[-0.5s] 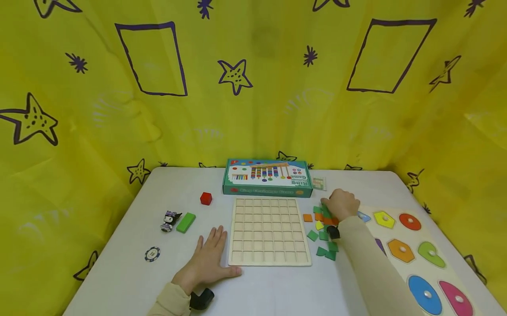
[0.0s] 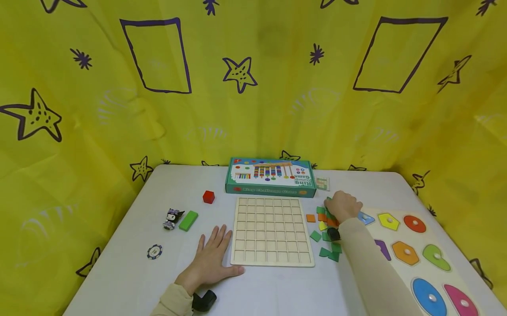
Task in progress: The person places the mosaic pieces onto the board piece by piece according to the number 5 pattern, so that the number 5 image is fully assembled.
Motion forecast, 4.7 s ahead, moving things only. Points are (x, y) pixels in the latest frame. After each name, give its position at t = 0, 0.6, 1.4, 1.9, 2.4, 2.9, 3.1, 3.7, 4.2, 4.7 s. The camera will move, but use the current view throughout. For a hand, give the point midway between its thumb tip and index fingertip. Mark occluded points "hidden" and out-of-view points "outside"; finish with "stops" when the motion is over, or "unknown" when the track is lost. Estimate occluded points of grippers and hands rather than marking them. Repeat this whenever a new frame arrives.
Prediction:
green quarter-circle tile: (327, 201) (278, 203) (259, 210) stops
green square tile: hidden (330, 209) (330, 209) (330, 209) (330, 208) (329, 209) (330, 208) (330, 207) (329, 206) (300, 204)
right hand: (335, 206) (283, 204) (264, 212) (316, 203) (336, 209) (335, 209) (334, 209) (334, 209) (334, 208) (304, 206)

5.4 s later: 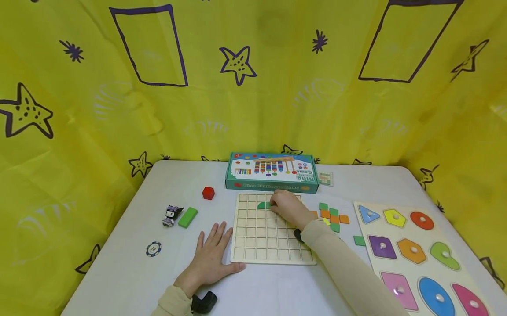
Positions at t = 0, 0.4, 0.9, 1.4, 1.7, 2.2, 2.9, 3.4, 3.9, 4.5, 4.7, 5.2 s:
green square tile: (334, 212) (334, 212) (334, 212) (333, 211) (329, 207) (283, 206) (279, 206) stops
green square tile: (323, 206) (323, 206) (323, 206) (323, 206) (323, 206) (323, 206) (323, 206) (322, 206) (322, 205) (310, 201) (293, 204) (287, 205)
right hand: (273, 208) (294, 203) (338, 210) (337, 213) (332, 209) (287, 206) (299, 199) (329, 205) (327, 206) (313, 202) (298, 205) (292, 207)

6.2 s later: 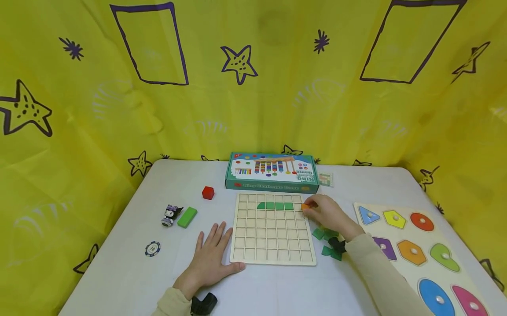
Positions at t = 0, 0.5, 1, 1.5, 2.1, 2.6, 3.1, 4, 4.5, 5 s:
orange square tile: (305, 207) (274, 211) (260, 213) stops
orange square tile: (323, 216) (323, 216) (323, 216) (323, 216) (322, 215) (311, 208) (263, 221) stops
right hand: (308, 209) (277, 212) (264, 217) (277, 212) (327, 216) (314, 210) (267, 224) (299, 216) (340, 222) (338, 220)

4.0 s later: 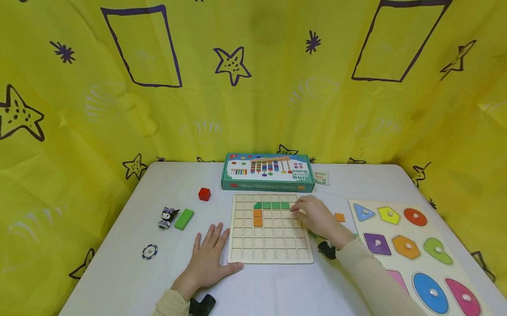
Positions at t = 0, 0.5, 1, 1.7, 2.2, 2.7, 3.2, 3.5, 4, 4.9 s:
orange square tile: (329, 220) (330, 220) (329, 217) (287, 220) (267, 222) stops
orange square tile: (340, 217) (340, 217) (340, 217) (340, 217) (340, 217) (340, 217) (340, 218) (340, 218) (312, 216) (275, 222)
right hand: (295, 215) (335, 220) (334, 218) (291, 220) (270, 224) (284, 224) (338, 213) (342, 220) (314, 217) (280, 224)

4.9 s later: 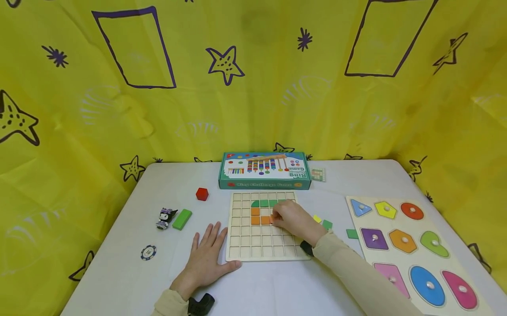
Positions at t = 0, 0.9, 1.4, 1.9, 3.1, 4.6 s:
yellow quarter-circle tile: (317, 219) (317, 219) (316, 217) (314, 215) (313, 214) (285, 220)
right hand: (277, 222) (316, 212) (320, 221) (319, 214) (314, 215) (292, 216)

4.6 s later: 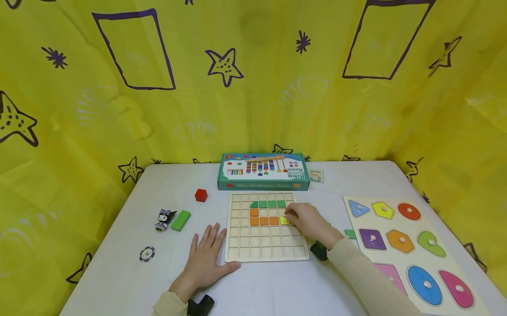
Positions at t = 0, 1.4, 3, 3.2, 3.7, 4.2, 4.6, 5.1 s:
green square tile: hidden (317, 220) (284, 229) stops
green square tile: (319, 232) (319, 232) (319, 232) (319, 232) (319, 232) (315, 229) (291, 239) (285, 240)
right hand: (290, 217) (321, 222) (291, 235) (295, 234) (323, 229) (318, 231) (295, 241) (293, 242)

